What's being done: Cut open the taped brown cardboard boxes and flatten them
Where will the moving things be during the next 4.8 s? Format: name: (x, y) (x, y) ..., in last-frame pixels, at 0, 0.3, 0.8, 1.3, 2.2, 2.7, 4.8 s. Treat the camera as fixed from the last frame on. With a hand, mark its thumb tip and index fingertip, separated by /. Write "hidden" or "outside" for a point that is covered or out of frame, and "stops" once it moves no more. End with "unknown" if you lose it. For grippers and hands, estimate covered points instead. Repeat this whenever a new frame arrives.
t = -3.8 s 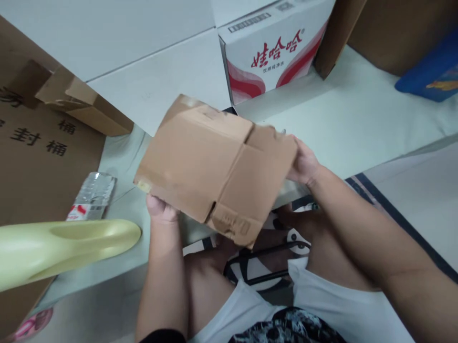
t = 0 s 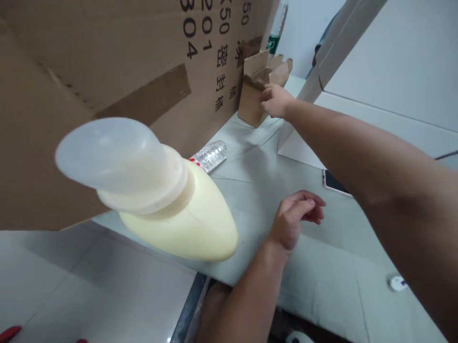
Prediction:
taped brown cardboard box: (259, 92) (263, 105) (393, 287) outside outside outside (440, 272)
white utility knife: (401, 282) (401, 282) (401, 282) (401, 282) (401, 282) (401, 282) outside
left hand: (316, 203)/(324, 208) (306, 199)/(311, 202) (332, 216)/(329, 194) (386, 231)/(369, 220) (396, 268)/(377, 233) unknown
right hand: (262, 107)/(258, 105) (272, 128)/(264, 122) outside outside outside outside/(443, 307) outside

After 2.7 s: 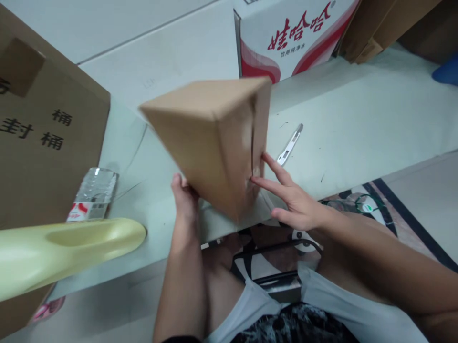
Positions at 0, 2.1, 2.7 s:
taped brown cardboard box: (216, 143) (226, 165) (226, 165)
white utility knife: (289, 147) (290, 211) (267, 205)
right hand: (266, 216)/(248, 180) (267, 204)/(274, 205) (250, 196)/(258, 205)

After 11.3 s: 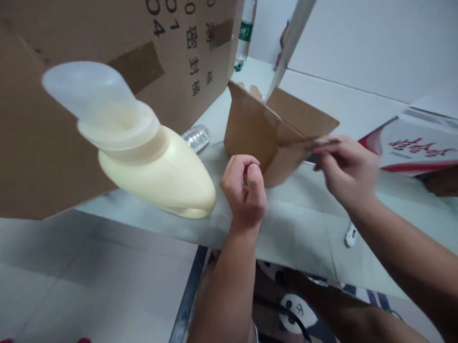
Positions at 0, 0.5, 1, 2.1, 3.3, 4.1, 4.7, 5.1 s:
taped brown cardboard box with black print: (270, 135) (352, 208) (414, 214) (377, 216) (381, 180) (384, 208) (407, 216) (420, 220)
white utility knife: (351, 232) (351, 232) (351, 232) (351, 232) (351, 232) (351, 232) (351, 232) (356, 220)
right hand: (324, 153)/(310, 158) (421, 253)/(417, 262) (400, 250)/outside (405, 259)/(407, 231) (400, 262)/(398, 221) (423, 247)/(387, 211) (417, 250)/(384, 212) (356, 226)/(352, 219)

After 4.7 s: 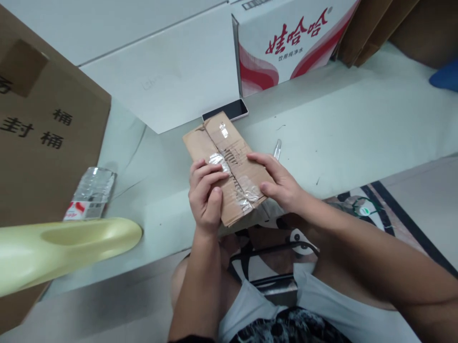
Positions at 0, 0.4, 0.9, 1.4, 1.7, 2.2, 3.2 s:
taped brown cardboard box with black print: (226, 168) (228, 168) (223, 170) (236, 164) stops
white utility knife: (277, 152) (275, 159) (272, 163) (332, 159) (340, 178) (329, 205) (323, 229)
left hand: (218, 185)/(229, 178) (216, 185)/(229, 178) (209, 192)/(222, 182) (259, 219)/(247, 188) (263, 209)/(255, 186) (264, 207)/(254, 187) (265, 207)/(251, 191)
right hand: (261, 186)/(245, 159) (270, 168)/(274, 160) (276, 163)/(263, 154) (313, 145)/(318, 146) (316, 175)/(315, 158) (281, 191)/(291, 188) (272, 194)/(273, 203)

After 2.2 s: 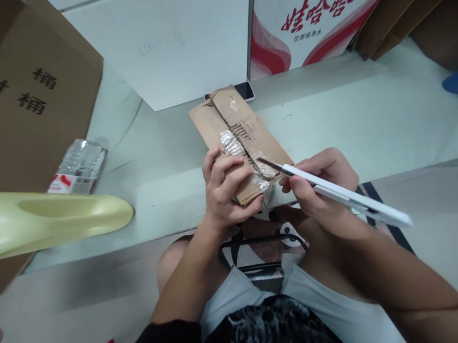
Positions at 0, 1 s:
white utility knife: (336, 192) (327, 216)
right hand: (284, 177)/(294, 176) (274, 180)/(274, 189)

